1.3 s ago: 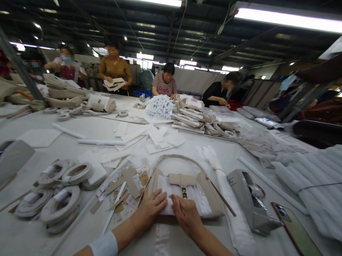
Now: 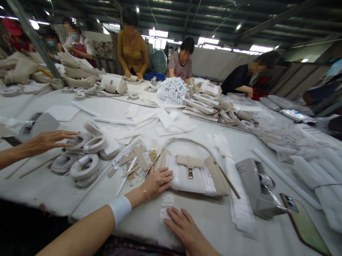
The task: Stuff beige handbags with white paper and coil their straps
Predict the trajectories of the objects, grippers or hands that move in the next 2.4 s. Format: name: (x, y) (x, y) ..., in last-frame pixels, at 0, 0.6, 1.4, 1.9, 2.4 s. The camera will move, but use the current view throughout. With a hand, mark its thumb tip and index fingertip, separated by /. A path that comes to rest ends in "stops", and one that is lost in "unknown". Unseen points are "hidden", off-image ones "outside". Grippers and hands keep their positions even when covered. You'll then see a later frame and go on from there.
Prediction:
left hand: (171, 185)/(174, 178) (171, 184)/(174, 178) (174, 178)/(174, 176) (171, 169)/(175, 166) (189, 187)/(183, 162)
right hand: (176, 249)/(166, 218) (176, 228)/(164, 224) (181, 155)/(178, 159) (177, 159)/(176, 161) (180, 160)/(178, 157)

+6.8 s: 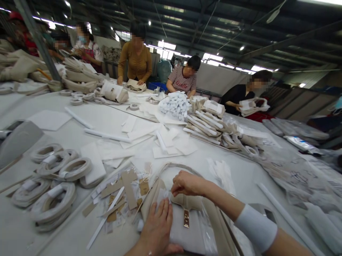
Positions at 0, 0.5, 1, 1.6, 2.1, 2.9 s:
beige handbag: (185, 221) (185, 217) (185, 217) (186, 215) (185, 214) (187, 219)
left hand: (184, 252)/(172, 204) (183, 241)/(172, 203) (179, 245)/(173, 207) (178, 240)/(177, 206) (173, 226)/(178, 202) (174, 240)/(176, 207)
right hand: (174, 195)/(175, 197) (170, 190)/(170, 192) (169, 194)/(168, 191) (169, 190)/(168, 189) (170, 183)/(171, 181) (161, 189)/(169, 193)

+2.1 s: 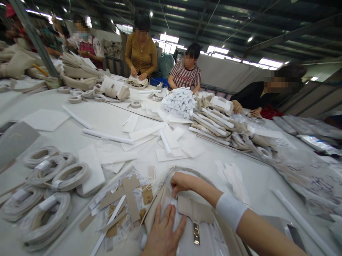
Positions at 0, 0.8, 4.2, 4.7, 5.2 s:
beige handbag: (194, 230) (200, 242) outside outside outside
coiled beige strap: (71, 176) (71, 176) (194, 221) (190, 216) (192, 204)
left hand: (181, 247)/(185, 216) outside/(183, 222) (198, 210)/(201, 209) (184, 199)/(192, 197) (194, 207)/(194, 191)
right hand: (176, 193)/(177, 189) (167, 201)/(175, 204) outside/(233, 248) (205, 215)/(202, 213) (198, 197)/(194, 188)

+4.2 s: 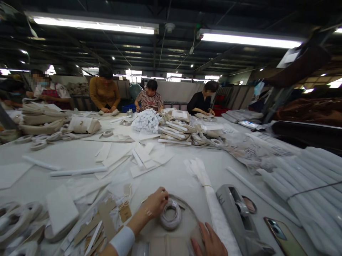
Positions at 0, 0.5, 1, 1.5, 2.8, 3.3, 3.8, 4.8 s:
coiled beige strap: (170, 215) (167, 213) (166, 202) (163, 200) hidden (164, 203) (166, 214) (162, 207)
brown cardboard strip: hidden hidden hidden (104, 209) (107, 208) (132, 215) (140, 212) (155, 201)
left hand: (165, 200)/(169, 199) (155, 197)/(162, 194) (165, 200)/(164, 188) (139, 190)/(136, 182) (101, 190)/(103, 190) (132, 195)/(131, 201) (145, 195)/(143, 202) (160, 200)/(157, 202)
right hand: (192, 232)/(196, 219) (173, 203)/(172, 203) (168, 192)/(165, 186) (165, 193)/(165, 193) unknown

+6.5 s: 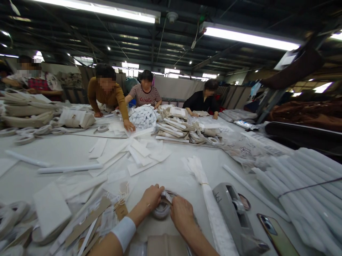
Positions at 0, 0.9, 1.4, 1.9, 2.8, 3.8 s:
brown cardboard strip: (166, 199) (166, 200) hidden hidden (160, 187) (162, 196)
left hand: (158, 197)/(162, 193) (160, 198)/(163, 195) (161, 197)/(163, 194) (163, 202)/(165, 198) (162, 196)/(163, 193) (164, 183)/(161, 183)
right hand: (175, 205)/(173, 205) (170, 207)/(171, 208) (167, 206)/(164, 203) (168, 210)/(164, 212) (167, 194)/(163, 198) (168, 196)/(166, 190)

